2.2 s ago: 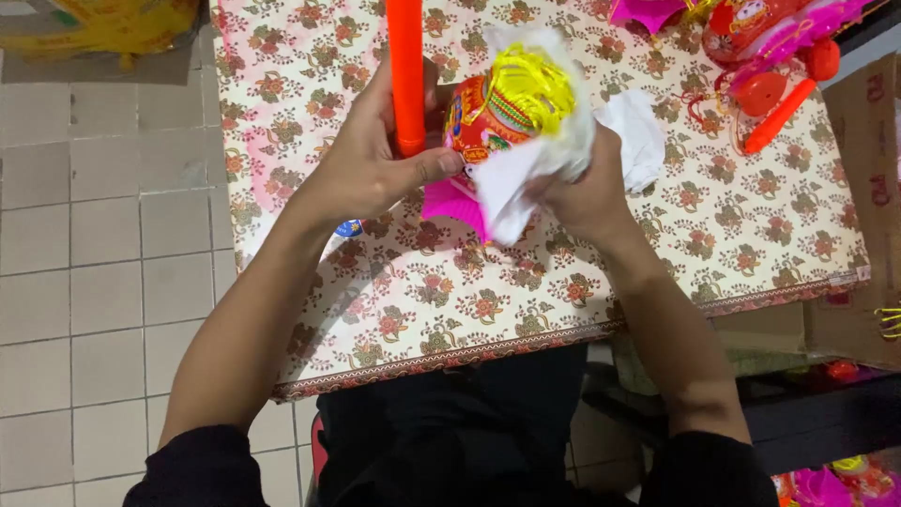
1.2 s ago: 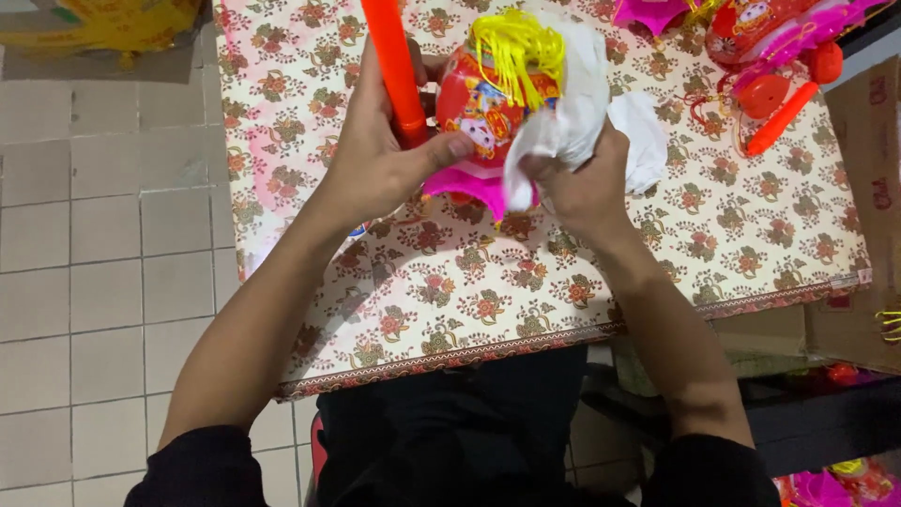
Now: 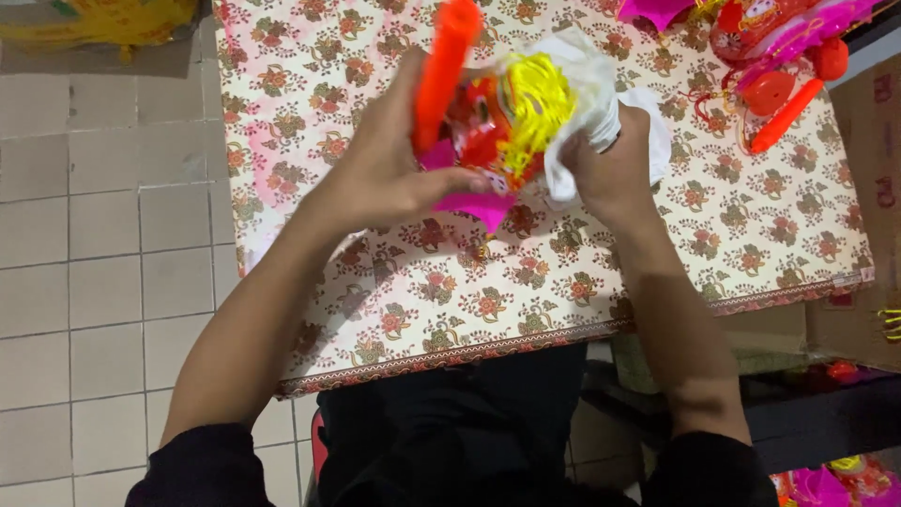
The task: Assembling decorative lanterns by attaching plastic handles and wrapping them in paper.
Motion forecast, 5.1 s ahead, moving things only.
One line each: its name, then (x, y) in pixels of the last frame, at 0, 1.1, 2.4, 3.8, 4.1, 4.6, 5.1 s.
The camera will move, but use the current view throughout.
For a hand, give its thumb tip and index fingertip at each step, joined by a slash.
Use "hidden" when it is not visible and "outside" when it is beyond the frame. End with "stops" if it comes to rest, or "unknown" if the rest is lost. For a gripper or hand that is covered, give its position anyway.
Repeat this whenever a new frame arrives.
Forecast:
red lantern with pink top and yellow tassel: (496, 130) (494, 112) (499, 144) (491, 124) (496, 128) (482, 116) (482, 107)
orange plastic lantern handle: (443, 73) (402, 57) (458, 105) (406, 55) (393, 48) (398, 53) (391, 45)
crumpled white tissue: (584, 110) (576, 139) (595, 123) (615, 94) (579, 135) (574, 123) (533, 165)
left hand: (495, 181)/(460, 78) (471, 156)/(428, 32) (512, 187)/(482, 93) (464, 154)/(445, 85) (459, 134)/(439, 83) (442, 138)/(446, 58) (444, 115)/(442, 50)
right hand: (559, 116)/(564, 144) (511, 182)/(569, 81) (548, 161)/(607, 88) (590, 111)/(654, 79) (523, 175)/(548, 92) (535, 147)/(525, 144) (487, 184)/(516, 117)

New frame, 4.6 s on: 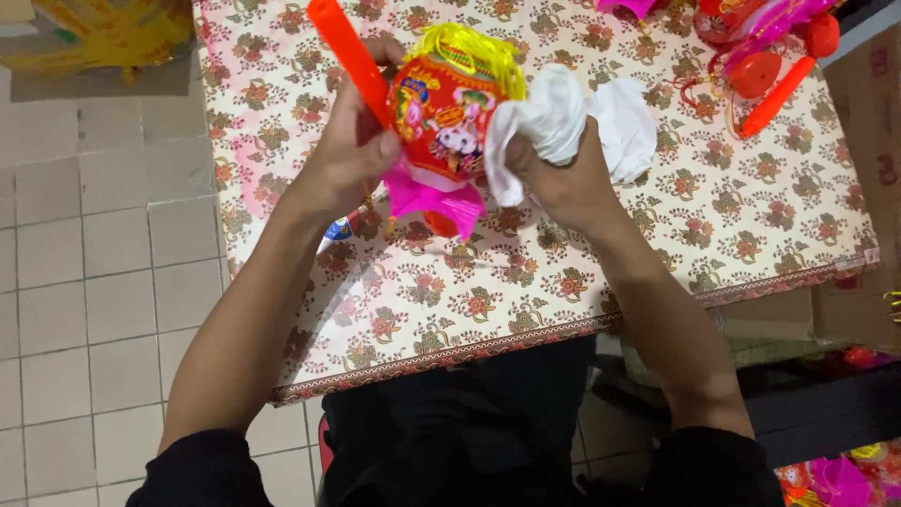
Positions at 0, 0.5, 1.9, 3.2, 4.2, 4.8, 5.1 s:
red lantern with pink top and yellow tassel: (445, 120) (448, 110) (469, 149) (482, 112) (469, 111) (457, 114) (470, 128)
orange plastic lantern handle: (355, 63) (351, 55) (390, 98) (408, 88) hidden hidden hidden
crumpled white tissue: (542, 120) (504, 165) (553, 134) (564, 130) (498, 155) (536, 99) (534, 103)
left hand: (404, 145)/(407, 64) (407, 121)/(406, 56) (449, 183)/(442, 104) (419, 99)/(371, 5) (458, 156)/(447, 77) (466, 158)/(444, 74) (487, 186)/(454, 81)
right hand: (503, 146)/(497, 144) (459, 186)/(484, 118) (506, 160)/(517, 142) (498, 167)/(540, 67) (460, 175)/(513, 63) (515, 121)/(514, 122) (510, 117)/(519, 98)

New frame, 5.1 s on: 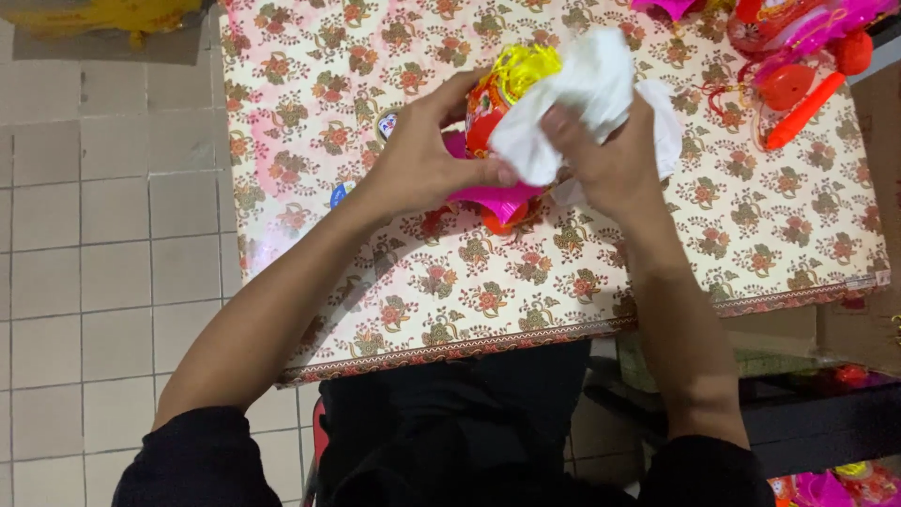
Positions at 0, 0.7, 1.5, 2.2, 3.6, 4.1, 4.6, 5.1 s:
red lantern with pink top and yellow tassel: (503, 120) (496, 110) (509, 146) (504, 144) (413, 39) (372, 21) (403, 29) (408, 23)
orange plastic lantern handle: hidden hidden hidden hidden (570, 116) (625, 43) (575, 80) (591, 62)
crumpled white tissue: (570, 99) (576, 112) (628, 100) (612, 108) (643, 155) stops
left hand: (518, 181)/(488, 70) (484, 139)/(473, 46) (490, 184)/(514, 105) (486, 186)/(504, 122) (357, 32)/(417, 18) (347, 24)/outside (374, 29)/outside (405, 49)/outside
right hand: (547, 111)/(554, 93) (524, 157)/(561, 67) (575, 109)/(590, 79) (568, 107)/(572, 83) (611, 50)/(608, 38) (693, 30)/(706, 13) (614, 92)/(619, 63) (600, 97)/(610, 55)

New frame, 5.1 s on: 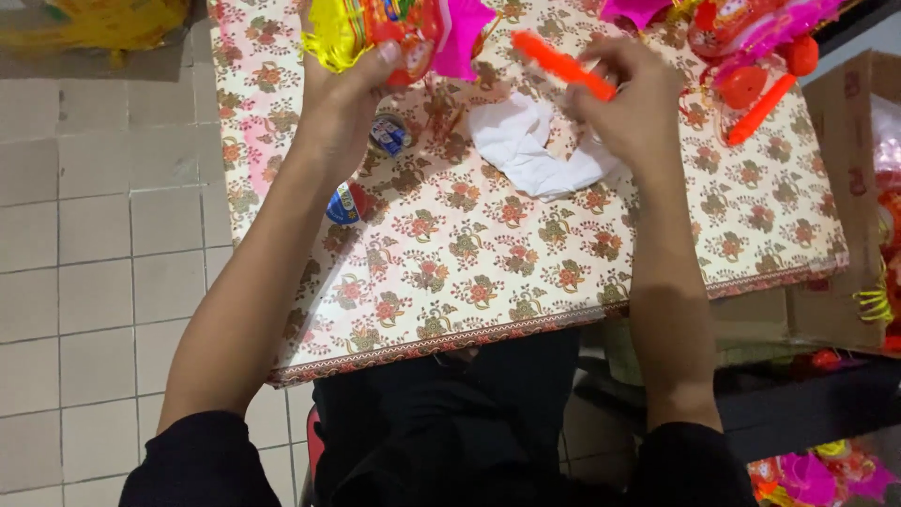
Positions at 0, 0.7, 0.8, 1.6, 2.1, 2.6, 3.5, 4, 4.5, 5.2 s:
red lantern with pink top and yellow tassel: (398, 31) (536, 139) (551, 144) (880, 303) outside outside outside stops
orange plastic lantern handle: (566, 66) (666, 160) (691, 162) outside outside hidden hidden outside outside hidden
red lantern with pink top and yellow tassel: (739, 25) (739, 25) (739, 25) (739, 25) (739, 25) (739, 25) (739, 25) (739, 25) (727, 52) (615, 107)
orange plastic lantern handle: (760, 108) (760, 108) (760, 108) (760, 108) (760, 108) (760, 108) (760, 108) (760, 108) (760, 108) (665, 225)
left hand: (397, 54)/outside (584, 208)/(510, 111) (566, 232)/(509, 137) outside outside outside (805, 278)/(804, 254) (686, 88)/(667, 89) (700, 101)/(699, 95) (647, 141)/(673, 38)
right hand: (576, 98)/(583, 59) (599, 197)/(633, 147) (617, 197)/(648, 148) outside outside outside (898, 335)/(887, 372) (720, 81)/(816, 15) (731, 111)/(763, 74) (719, 169)/(771, 103)

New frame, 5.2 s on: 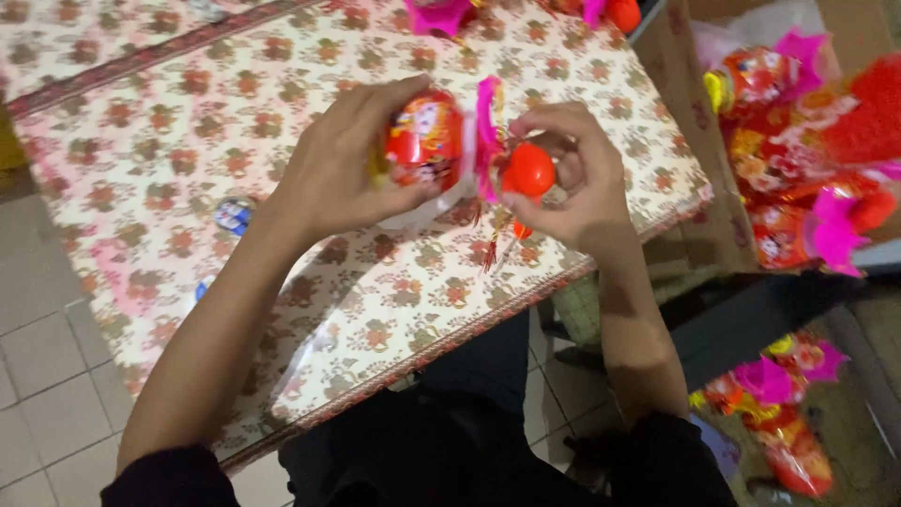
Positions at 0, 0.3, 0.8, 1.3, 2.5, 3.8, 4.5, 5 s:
red lantern with pink top and yellow tassel: (427, 141) (312, 179) (233, 162) (225, 125) (192, 140) stops
orange plastic lantern handle: (522, 225) (463, 231) (412, 161) (438, 116) (404, 190) (384, 186) (385, 187) (394, 189)
left hand: (436, 186)/(424, 86) (269, 175)/(273, 131) (94, 125)/(210, 138) (225, 156)/(147, 96) (325, 215)/(299, 182) (314, 205)/(296, 180) (307, 202)/(289, 175) (296, 207)/(293, 188)
right hand: (509, 191)/(520, 129) (395, 177)/(391, 116) (342, 205)/(335, 162) (367, 142)/(356, 118) (349, 199)/(340, 184) (353, 176)/(344, 180) (348, 174)/(324, 144) (348, 205)/(342, 175)

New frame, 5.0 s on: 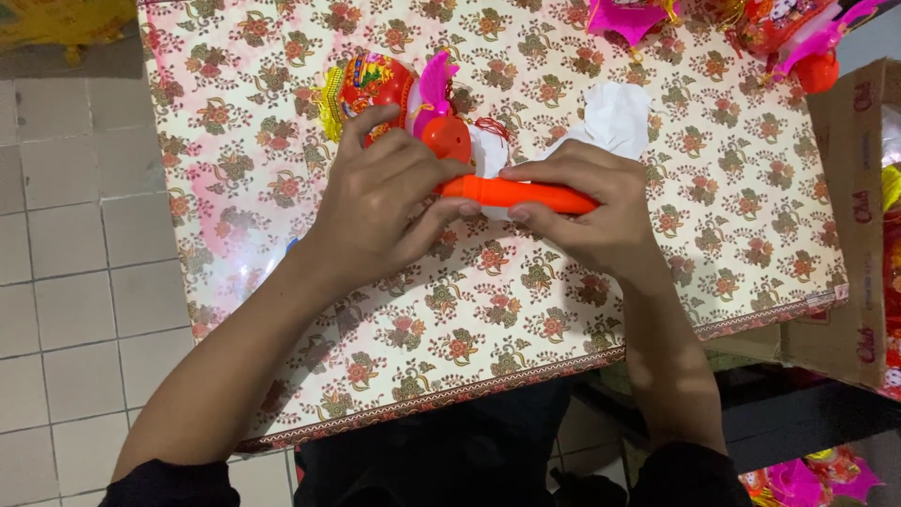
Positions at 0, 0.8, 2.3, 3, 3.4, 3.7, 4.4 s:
orange plastic lantern handle: (521, 194) (519, 197) (532, 170) (496, 210) (421, 200) (434, 173) (426, 216)
left hand: (476, 205)/(468, 178) (473, 203)/(467, 178) (485, 238)/(494, 212) (496, 235)/(499, 174) (399, 182)/(442, 163) (409, 168)/(456, 145) (431, 223)/(470, 204)
right hand: (512, 212)/(513, 176) (508, 208)/(508, 179) (521, 189)/(536, 154) (499, 219)/(502, 194) (421, 199)/(420, 192) (397, 184)/(395, 150) (381, 181)/(419, 194)

